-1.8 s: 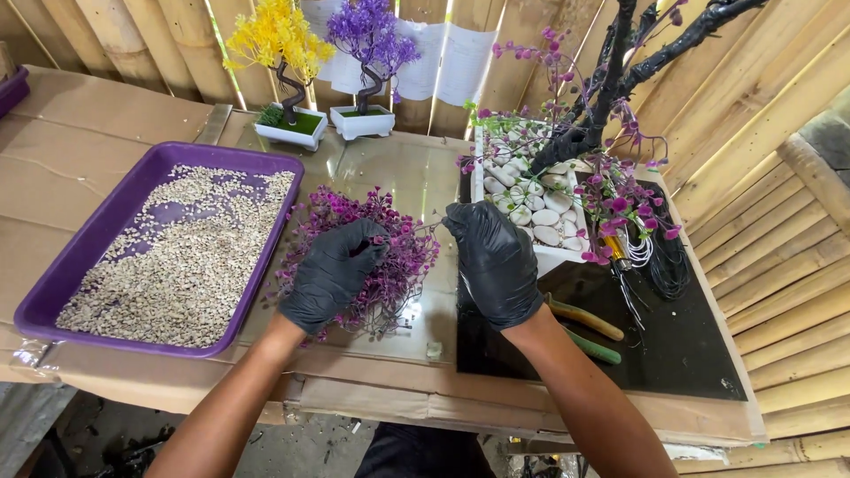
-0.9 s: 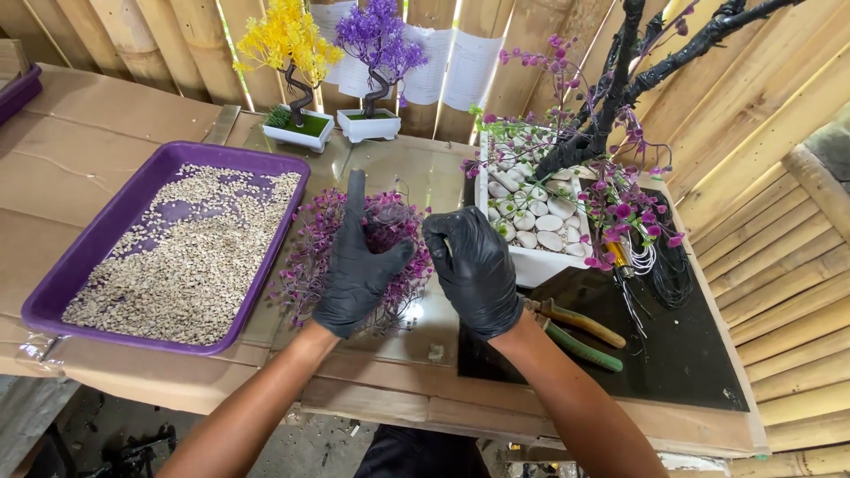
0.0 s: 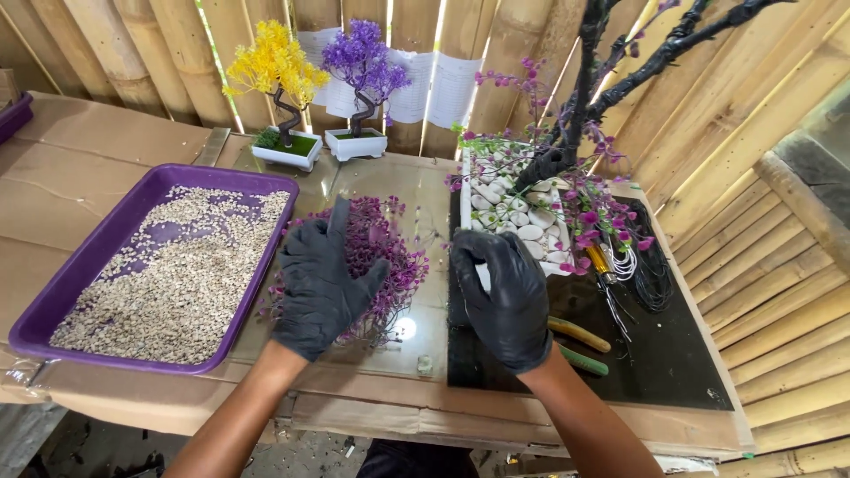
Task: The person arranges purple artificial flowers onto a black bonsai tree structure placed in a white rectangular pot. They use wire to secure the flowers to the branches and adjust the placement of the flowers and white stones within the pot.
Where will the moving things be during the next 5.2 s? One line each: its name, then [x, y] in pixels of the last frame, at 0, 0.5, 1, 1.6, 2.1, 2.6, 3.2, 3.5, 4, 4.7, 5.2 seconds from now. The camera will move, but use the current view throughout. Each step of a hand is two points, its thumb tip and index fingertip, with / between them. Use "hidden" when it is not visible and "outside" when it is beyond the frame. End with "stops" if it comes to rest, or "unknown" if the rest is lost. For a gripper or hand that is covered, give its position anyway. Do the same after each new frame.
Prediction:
black bonsai tree in white pot: [525, 182] [525, 182] [525, 182] [525, 182] [520, 186] [524, 181] [534, 190] [542, 191] stops
purple artificial flower sprig: [365, 270] [406, 318] [540, 291] [466, 143] [472, 260] [475, 328] [467, 291] [467, 288] [455, 307] [539, 303] [494, 281]
left hand: [386, 260]/[342, 195] [419, 305]/[420, 240] [573, 291]/[577, 181] [460, 98]/[514, 69] unknown
right hand: [455, 248]/[452, 238] [499, 314]/[499, 296] [650, 272]/[655, 264] [763, 129]/[777, 118] [596, 153]/[586, 149] [541, 171]/[538, 147] [600, 191]/[594, 185] [607, 205]/[610, 181] [711, 187]/[712, 169] [610, 274]/[592, 248] [572, 233]/[571, 225]

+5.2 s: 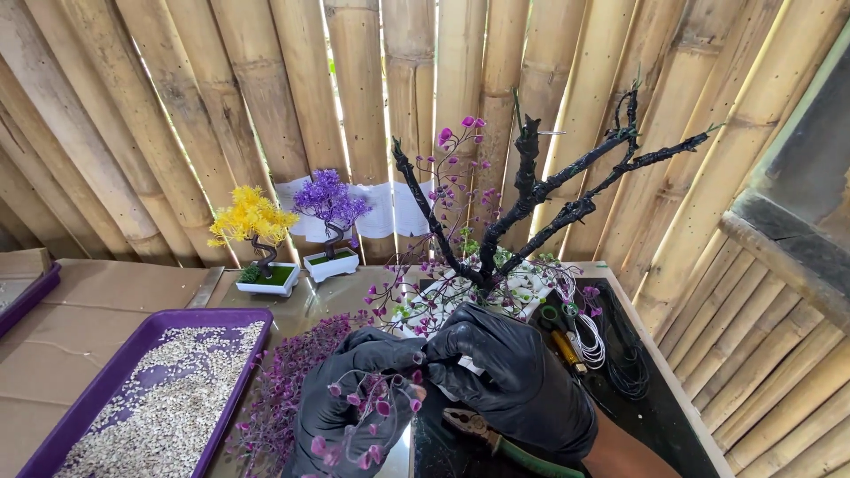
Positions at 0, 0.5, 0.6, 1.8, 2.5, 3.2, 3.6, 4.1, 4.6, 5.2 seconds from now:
purple artificial flower sprig: [369, 414] [415, 361] [441, 346] [459, 208] [435, 200] [425, 195] [423, 194] [449, 227] [454, 229] [449, 207]
left hand: [418, 391]/[410, 351] [421, 355]/[430, 344] [443, 352]/[440, 339] [436, 239]/[439, 223] stops
right hand: [434, 361]/[435, 352] [449, 342]/[446, 331] [461, 339]/[457, 327] [459, 244]/[476, 240] [445, 225]/[468, 228] [447, 227]/[460, 239] [454, 230]/[463, 233] [456, 232]/[463, 235] [447, 230]/[458, 232] [455, 230]/[467, 226]

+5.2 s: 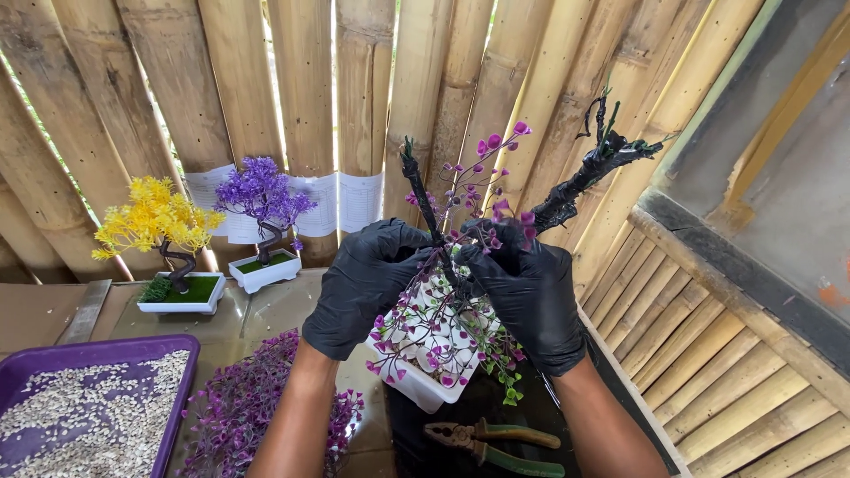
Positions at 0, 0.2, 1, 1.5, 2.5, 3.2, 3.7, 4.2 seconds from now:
purple artificial flower sprig: [498, 228] [503, 205] [524, 201] stops
left hand: [435, 248]/[436, 234] [430, 246]/[431, 233] [393, 241]/[403, 231] [377, 236]/[384, 225] [324, 244]/[345, 239] [323, 438]/[324, 392] [271, 422]/[283, 406] [280, 404]/[276, 409]
right hand: [459, 242]/[472, 237] [485, 267]/[501, 246] [490, 281]/[464, 226] [489, 284]/[469, 235] [506, 312]/[491, 274] [331, 454]/[329, 432] [324, 458]/[323, 452] [331, 459]/[325, 441]

